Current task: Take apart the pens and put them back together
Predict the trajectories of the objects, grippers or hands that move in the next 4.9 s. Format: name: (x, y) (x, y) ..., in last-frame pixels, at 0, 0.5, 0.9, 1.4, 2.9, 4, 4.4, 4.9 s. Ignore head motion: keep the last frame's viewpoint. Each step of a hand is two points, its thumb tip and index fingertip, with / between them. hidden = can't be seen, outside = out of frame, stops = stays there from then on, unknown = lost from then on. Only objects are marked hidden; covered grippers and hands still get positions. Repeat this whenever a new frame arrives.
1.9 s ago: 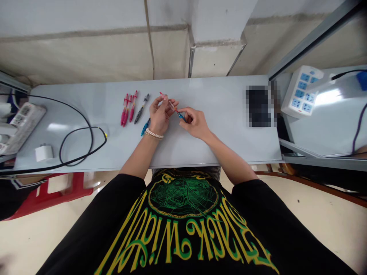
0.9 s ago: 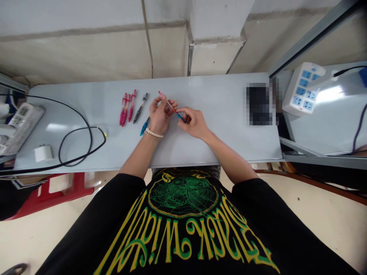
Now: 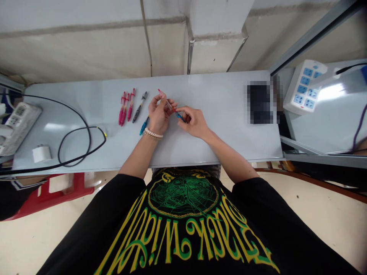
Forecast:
left hand: (166, 92)/(163, 96) (166, 93)/(165, 97) (165, 94)/(165, 97) (165, 94)/(166, 96) (165, 93)/(165, 97) (154, 91)/(159, 100) (152, 90)/(157, 98) (150, 92)/(155, 97)

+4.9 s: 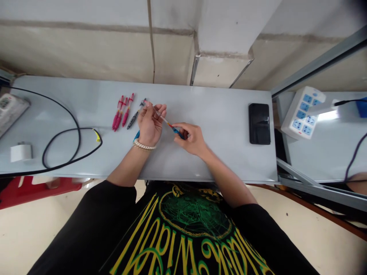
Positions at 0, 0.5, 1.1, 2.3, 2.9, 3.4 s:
pen with blue grip and pink top: (165, 120) (167, 113) (169, 108) (166, 104) (169, 105) (185, 118)
left hand: (149, 100)/(153, 106) (156, 98)/(154, 104) (166, 103)/(161, 109) (156, 100)/(154, 104) (160, 100)/(157, 105) (188, 126)/(189, 119)
right hand: (175, 136)/(169, 127) (175, 135)/(170, 127) (172, 128)/(175, 126) (174, 125)/(176, 122) (176, 125)/(176, 124) (187, 112)/(174, 128)

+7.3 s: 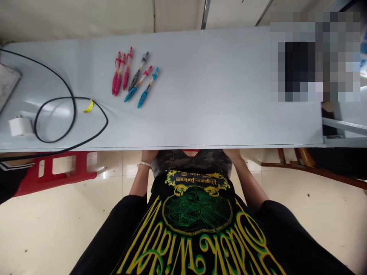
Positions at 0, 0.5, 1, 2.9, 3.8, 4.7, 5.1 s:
bunch of coloured pens: (133, 75) (133, 75) (137, 76) (194, 90) (191, 79) (191, 78) (195, 75)

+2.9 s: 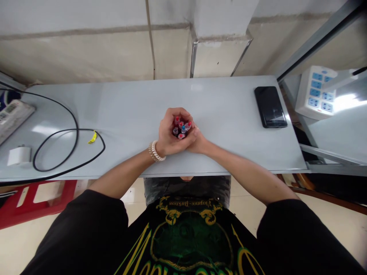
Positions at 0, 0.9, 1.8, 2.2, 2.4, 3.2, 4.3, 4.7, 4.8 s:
bunch of coloured pens: (182, 128) (180, 119) (182, 115) (184, 115) (185, 113) (182, 105) (178, 98) stops
pink pen: hidden hidden hidden hidden (193, 115) (201, 101) (191, 109) (183, 117) (176, 108)
left hand: (197, 130)/(189, 117) (189, 106)/(190, 114) (173, 105)/(170, 89) (190, 143)/(186, 101) (192, 142)/(188, 103) (192, 122)/(192, 110) (183, 110)/(181, 102) (188, 109)/(186, 113) (179, 101)/(178, 108)
right hand: (168, 139)/(167, 123) (170, 126)/(175, 120) (187, 116)/(188, 108) (190, 117)/(187, 115) (195, 105)/(192, 110) (201, 94)/(199, 101) (189, 110)/(192, 110) (183, 125)/(189, 117) (184, 121)/(186, 117)

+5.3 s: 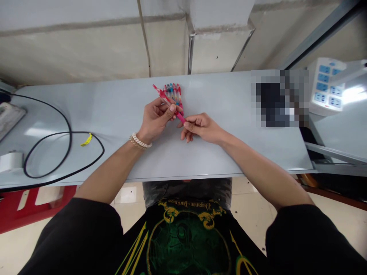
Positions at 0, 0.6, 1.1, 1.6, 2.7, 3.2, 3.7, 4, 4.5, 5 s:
left hand: (177, 104)/(173, 106) (173, 100)/(170, 104) (173, 99)/(171, 103) (174, 99)/(171, 103) (161, 87)/(158, 97) (172, 95)/(168, 100) (167, 93)/(165, 99) (166, 94)/(163, 98) (164, 97)/(166, 97) (165, 97)/(167, 98)
right hand: (181, 123)/(181, 130) (183, 115)/(181, 120) (183, 114)/(187, 114) (184, 114)/(184, 114) (184, 114)/(183, 114) (184, 114)/(183, 115) (189, 109)/(188, 112) (189, 106)/(190, 113) (187, 109)/(188, 112) (184, 119)/(192, 115)

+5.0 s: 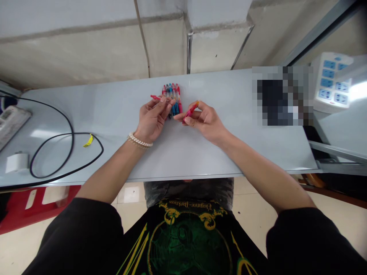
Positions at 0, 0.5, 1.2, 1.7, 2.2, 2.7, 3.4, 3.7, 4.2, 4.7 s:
left hand: (164, 97)/(166, 98) (168, 96)/(166, 99) (163, 96)/(164, 97) (169, 95)/(163, 97) (180, 108)/(173, 105) (182, 105)/(173, 105) (181, 103)/(171, 103) stops
right hand: (181, 118)/(191, 115) (179, 123)/(188, 116) (176, 129)/(181, 121) (179, 123)/(182, 119) (183, 115)/(182, 115) (184, 110)/(186, 111) (187, 109)/(187, 117) (183, 110)/(184, 112) (184, 111)/(184, 118) (182, 115)/(184, 113)

